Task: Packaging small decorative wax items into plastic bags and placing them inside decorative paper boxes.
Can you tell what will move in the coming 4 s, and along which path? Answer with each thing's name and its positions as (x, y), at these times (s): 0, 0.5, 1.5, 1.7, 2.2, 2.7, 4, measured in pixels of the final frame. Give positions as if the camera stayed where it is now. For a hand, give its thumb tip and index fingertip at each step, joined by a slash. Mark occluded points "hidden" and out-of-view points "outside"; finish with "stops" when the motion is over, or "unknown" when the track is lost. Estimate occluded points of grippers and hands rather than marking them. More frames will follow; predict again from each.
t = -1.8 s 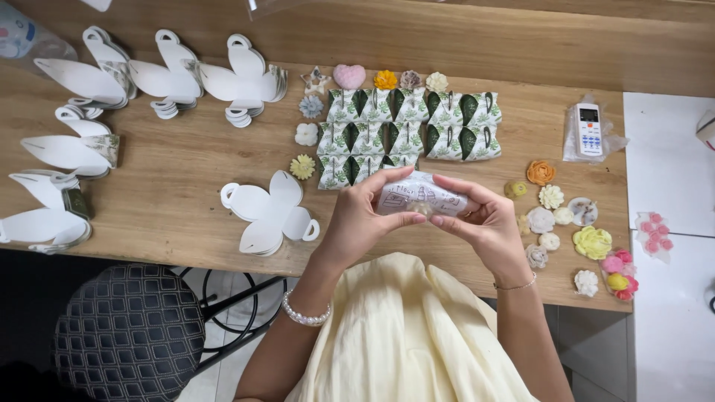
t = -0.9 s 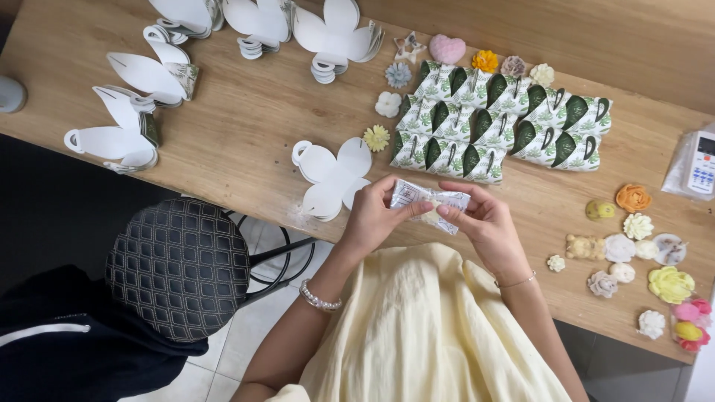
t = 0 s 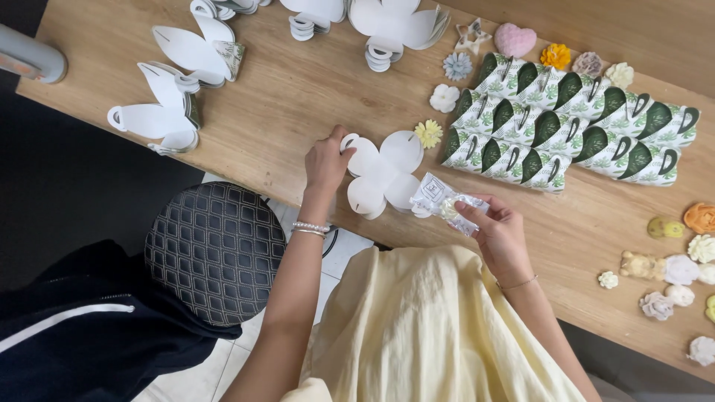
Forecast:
clear plastic bag with cream wax flower: (451, 207) (484, 222) (579, 247) (550, 241) (507, 242) (497, 235) (495, 238)
white and green leaf-print folding paper box: (382, 172) (377, 172) (468, 198) (493, 233) (493, 232) (483, 223) (480, 236)
small printed square paper slip: hidden (443, 208) (412, 238) (412, 238) (412, 238) (404, 237) (392, 115)
left hand: (354, 148)/(344, 138) (345, 143)/(341, 141) (433, 162)/(426, 159) (473, 192)/(470, 190) (474, 210)/(473, 208) (404, 228)/(405, 211) (387, 121)/(375, 95)
right hand: (466, 205)/(464, 199) (485, 216)/(482, 208) (591, 257)/(605, 231) (558, 248)/(566, 230) (507, 243)/(514, 234) (502, 234)/(509, 227) (501, 239)/(514, 234)

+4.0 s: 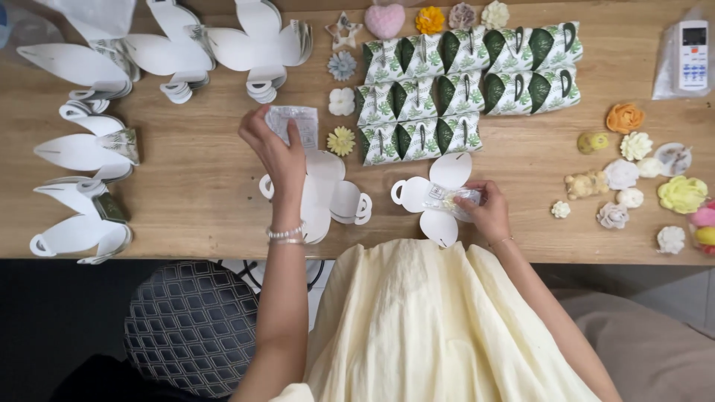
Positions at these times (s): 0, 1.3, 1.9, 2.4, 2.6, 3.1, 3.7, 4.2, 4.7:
clear plastic bag with cream wax flower: (450, 200) hidden (465, 193) (481, 199) (479, 193) (476, 181) hidden hidden (445, 184)
white and green leaf-print folding paper box: (442, 199) (444, 196) (452, 192) (444, 192) (453, 191) (460, 191) (465, 184) (457, 183) (454, 183)
small printed square paper slip: (293, 127) (316, 138) stops
left hand: (296, 132)/(271, 113) (458, 197)/(453, 196) (443, 198)/(445, 198) (470, 201)/(486, 184) (458, 194)/(473, 182) (461, 194)/(472, 170) (465, 184)/(472, 161) (460, 186)/(462, 164) (446, 193)/(441, 154)
right hand: (457, 198)/(468, 188) (460, 192)/(463, 184) (483, 192)/(502, 180) (482, 189)/(499, 179) (491, 186)/(508, 182) (501, 179)/(506, 185) (482, 182)/(485, 178) (472, 179)/(477, 172) (466, 183)/(469, 175)

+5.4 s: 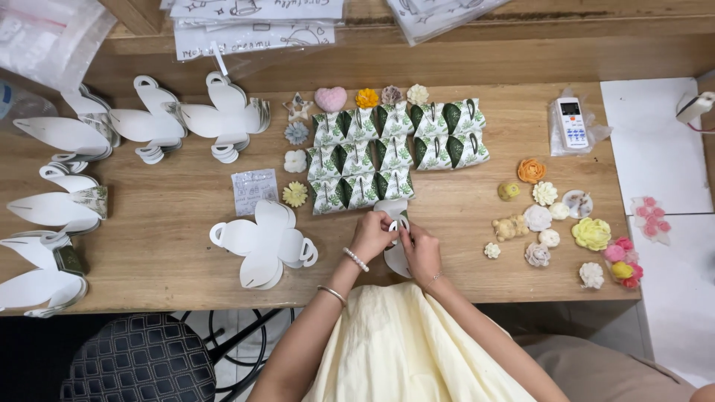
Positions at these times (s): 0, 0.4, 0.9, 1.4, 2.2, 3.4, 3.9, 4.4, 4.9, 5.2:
white and green leaf-print folding paper box: (394, 234) (395, 234) (396, 230) (396, 228) (398, 233) (402, 225) (405, 238) (412, 233) (409, 226) (410, 226)
left hand: (397, 232)/(392, 227) (398, 224)/(396, 227) (395, 218)/(392, 222) (377, 212)/(366, 194) (393, 218)/(389, 215) (398, 225)/(392, 223) (403, 228)/(396, 228) (404, 230)/(406, 227) (398, 227)/(399, 224) (397, 223)/(396, 222)
right hand: (402, 230)/(404, 223) (401, 233)/(399, 222) (400, 237)/(397, 220) (411, 228)/(404, 215) (407, 219)/(402, 213) (407, 221)/(403, 220) stops

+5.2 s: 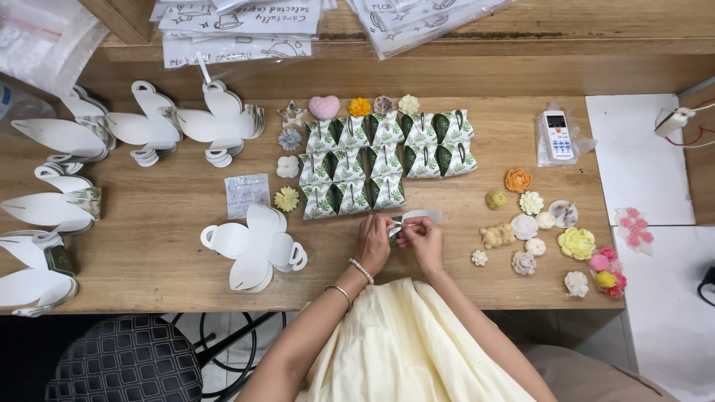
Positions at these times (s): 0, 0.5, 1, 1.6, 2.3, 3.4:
left hand: (390, 226)/(388, 224) (394, 233)/(392, 226) (393, 235)/(393, 228) (393, 235)/(391, 224) (389, 226)/(384, 229) (397, 238)/(395, 217)
right hand: (406, 224)/(405, 223) (425, 229)/(429, 226) (406, 233)/(403, 228) (397, 237)/(400, 228) (396, 236)/(399, 229) (450, 242)/(448, 230)

